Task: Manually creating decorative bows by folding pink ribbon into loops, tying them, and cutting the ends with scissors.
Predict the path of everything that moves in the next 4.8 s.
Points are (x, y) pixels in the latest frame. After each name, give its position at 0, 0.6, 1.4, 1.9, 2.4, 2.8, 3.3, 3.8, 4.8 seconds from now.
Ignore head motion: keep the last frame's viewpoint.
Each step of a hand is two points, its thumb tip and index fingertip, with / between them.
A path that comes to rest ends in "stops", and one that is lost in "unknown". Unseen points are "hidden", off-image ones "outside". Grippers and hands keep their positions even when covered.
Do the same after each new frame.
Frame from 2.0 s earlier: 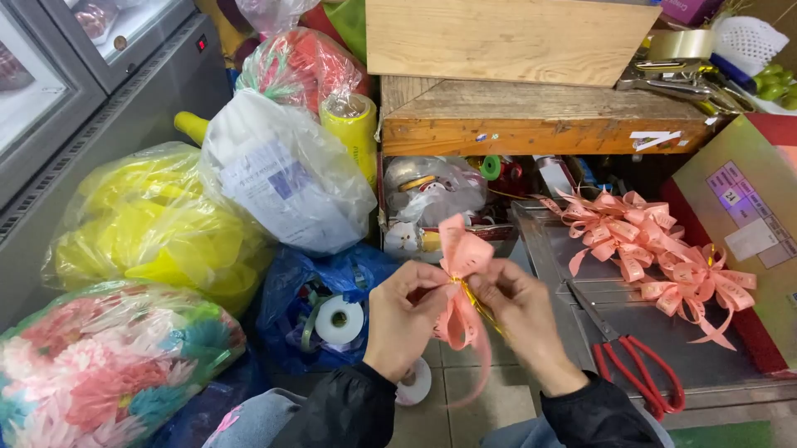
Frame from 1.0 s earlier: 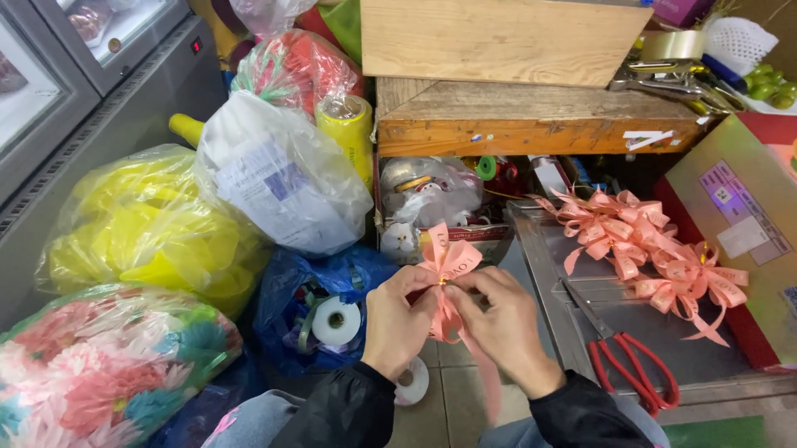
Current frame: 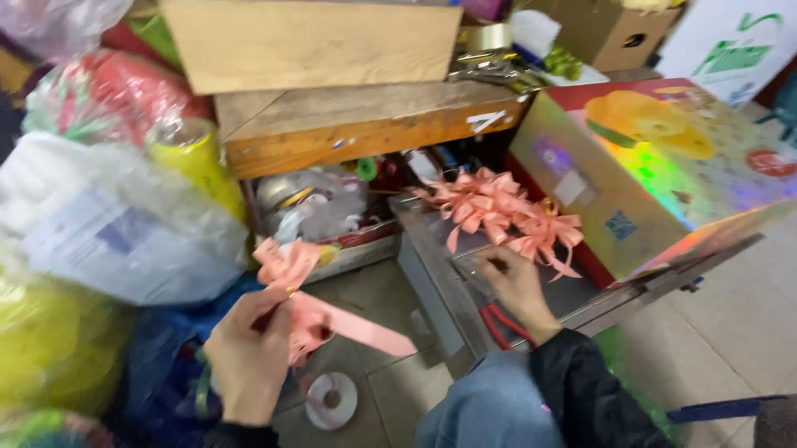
pink ribbon bow: (294, 296) (305, 297) (311, 290) (330, 293) (337, 297) (337, 296) (328, 292) (314, 274) (320, 297)
left hand: (283, 310)/(284, 296) (296, 306)/(299, 301) (301, 306)/(303, 294) (322, 301)/(325, 291) (323, 300)/(330, 294) (325, 305)/(332, 298) (313, 306)/(322, 298) (311, 309)/(318, 295) (311, 303)/(308, 290)
right hand: (477, 262)/(476, 258) (466, 298)/(464, 293) (323, 272)/(329, 278) (340, 260)/(348, 278) (353, 254)/(357, 272) (358, 249)/(361, 267) (360, 242)/(358, 257) (334, 293)/(335, 298) (345, 278)/(348, 253)

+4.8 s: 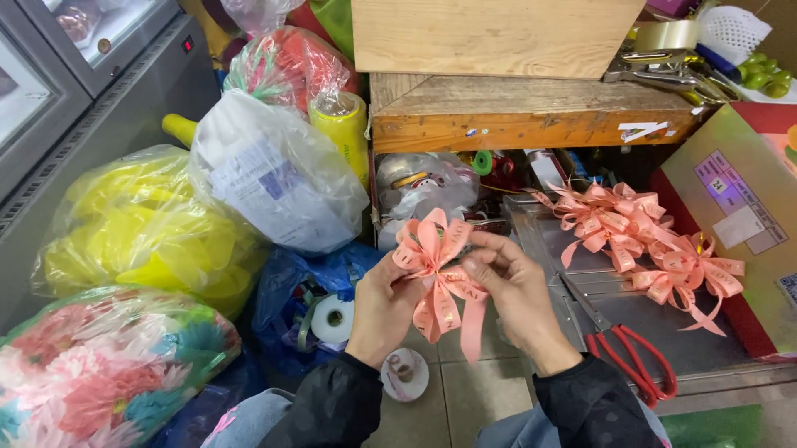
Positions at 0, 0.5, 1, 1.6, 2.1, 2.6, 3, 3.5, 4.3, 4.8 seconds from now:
pink ribbon bow: (437, 271) (441, 269) (439, 282) (436, 269) (451, 268) (448, 284) (449, 294) (463, 294) (442, 282) (458, 274)
left hand: (430, 274)/(429, 262) (454, 297)/(446, 283) (451, 302)/(437, 308) (436, 280)/(433, 292) (436, 283)/(436, 296) (433, 274)/(420, 265) (439, 278)/(436, 275) (456, 294)/(445, 303) (441, 290)/(422, 282) (422, 263)/(421, 257)
right hand: (464, 260)/(469, 237) (451, 285)/(448, 245) (474, 271)/(463, 259) (477, 284)/(461, 257) (454, 273)/(457, 270) (461, 270)/(462, 274) (458, 270)/(458, 268) (461, 270)/(462, 272) (458, 276)/(454, 255) (469, 266)/(470, 248)

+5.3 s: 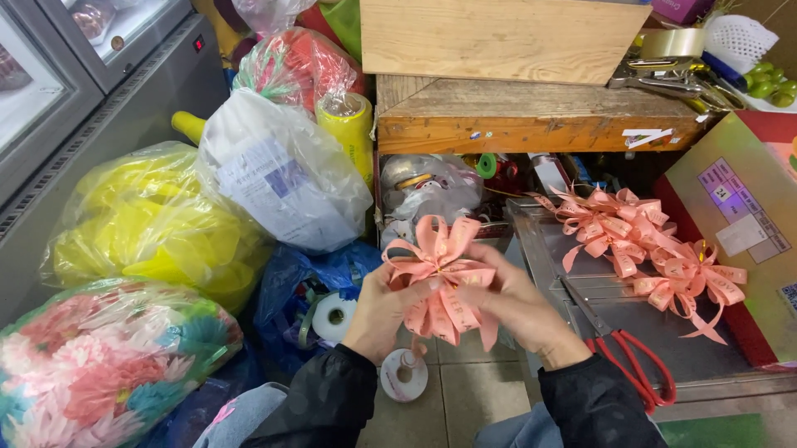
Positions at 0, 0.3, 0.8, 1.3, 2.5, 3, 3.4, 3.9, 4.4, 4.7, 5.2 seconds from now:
pink ribbon bow: (440, 275) (439, 274) (440, 274) (439, 266) (467, 274) (506, 257) (419, 304) (397, 266) (395, 257) (398, 271) (401, 267)
red-handled scissors: (609, 339) (609, 339) (609, 339) (609, 339) (609, 339) (609, 344) (608, 346) (622, 348) (486, 338) (458, 343) (469, 339)
left hand: (450, 281)/(436, 262) (437, 278)/(429, 262) (435, 287)/(433, 272) (436, 278)/(430, 274) (409, 246)/(432, 240) (432, 301)/(432, 294) (413, 289)/(426, 254) (410, 285)/(401, 229) (413, 284)/(401, 216) (415, 290)/(411, 222) (422, 291)/(417, 223)
right hand: (456, 289)/(454, 251) (462, 283)/(462, 248) (453, 280)/(459, 246) (459, 291)/(465, 234) (492, 263)/(490, 237) (540, 233)/(537, 223) (620, 350)/(628, 339) (628, 359)/(631, 346) (516, 360)/(480, 351) (485, 362)/(456, 373) (494, 365)/(476, 361)

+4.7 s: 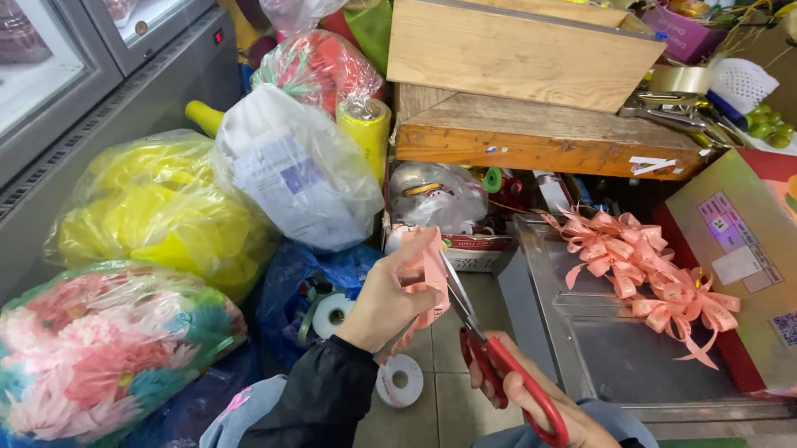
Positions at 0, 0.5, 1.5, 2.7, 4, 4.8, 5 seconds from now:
pink ribbon bow: (421, 274) (420, 271) (379, 252) (401, 258) (424, 261) (699, 283) (699, 283)
red-handled scissors: (486, 346) (490, 344) (462, 344) (459, 341) (564, 312) (533, 349) (555, 316)
left hand: (437, 294)/(435, 228) (443, 295)/(440, 229) (411, 256)/(399, 210) (419, 265)/(402, 214) (458, 283)/(438, 226) (661, 275)/(682, 257) (525, 217)/(532, 209)
right hand: (508, 367)/(472, 378) (511, 371)/(487, 369) (486, 347)/(431, 367) (469, 333)/(458, 401) (574, 309)/(531, 349) (510, 356)/(523, 352) (519, 333)/(544, 324)

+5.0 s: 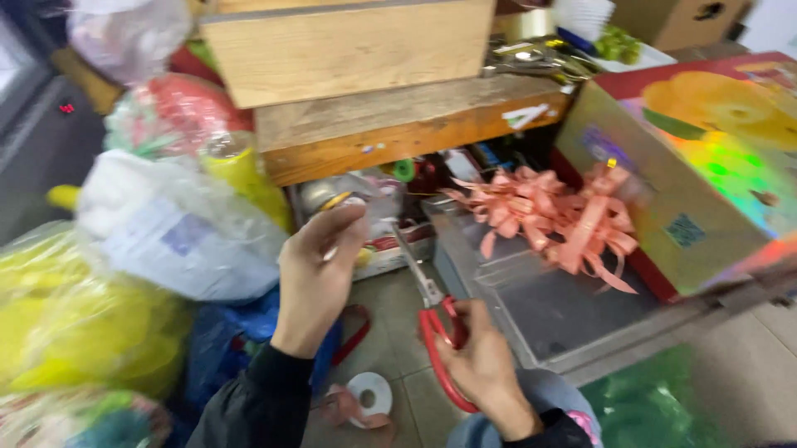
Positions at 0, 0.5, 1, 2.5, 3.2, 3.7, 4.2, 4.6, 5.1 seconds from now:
red-handled scissors: (437, 312) (392, 350) (386, 361) (513, 284) (557, 325) (543, 327) stops
left hand: (366, 229)/(372, 218) (302, 280)/(318, 269) (323, 291)/(331, 285) (278, 288)/(287, 287) (315, 296)/(321, 293) (341, 315)/(350, 311) (348, 322)/(355, 324) (354, 325)/(364, 320) (351, 320)/(355, 303)
right hand: (425, 333)/(450, 314) (407, 340)/(393, 390) (395, 357)/(380, 392) (501, 307)/(509, 281) (551, 328)/(580, 318) (366, 301)/(355, 299) (359, 314)/(357, 303) (365, 309)/(364, 306) (378, 296)/(377, 293)

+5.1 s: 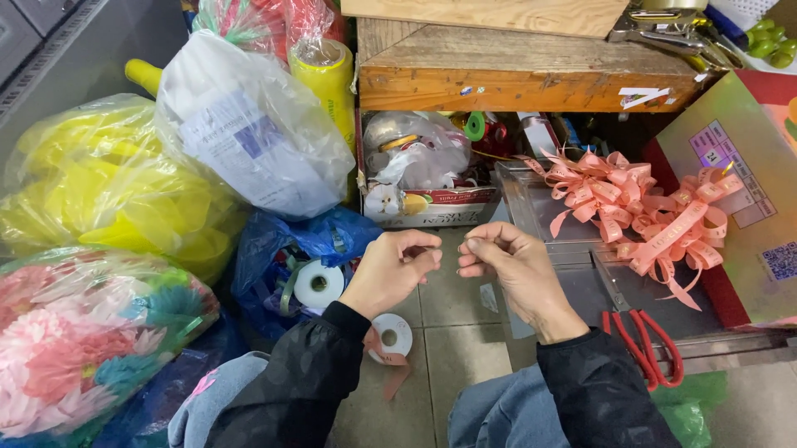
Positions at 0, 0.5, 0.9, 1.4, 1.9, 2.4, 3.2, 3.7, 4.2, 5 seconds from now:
left hand: (435, 258)/(439, 243) (436, 257)/(440, 243) (436, 256)/(441, 245) (438, 256)/(441, 246) (436, 257)/(441, 248) (428, 246)/(430, 237) (422, 240)/(425, 230) (425, 241)/(425, 232) (398, 212)/(397, 207) (365, 203)/(367, 201)
right hand: (467, 241)/(465, 239) (466, 243)/(462, 232) (495, 221)/(483, 246) (475, 232)/(472, 232) (488, 221)/(478, 236) (472, 233)/(474, 222) (492, 247)/(500, 186) (487, 219)/(503, 207) (439, 286)/(444, 271) (368, 311)/(356, 297)

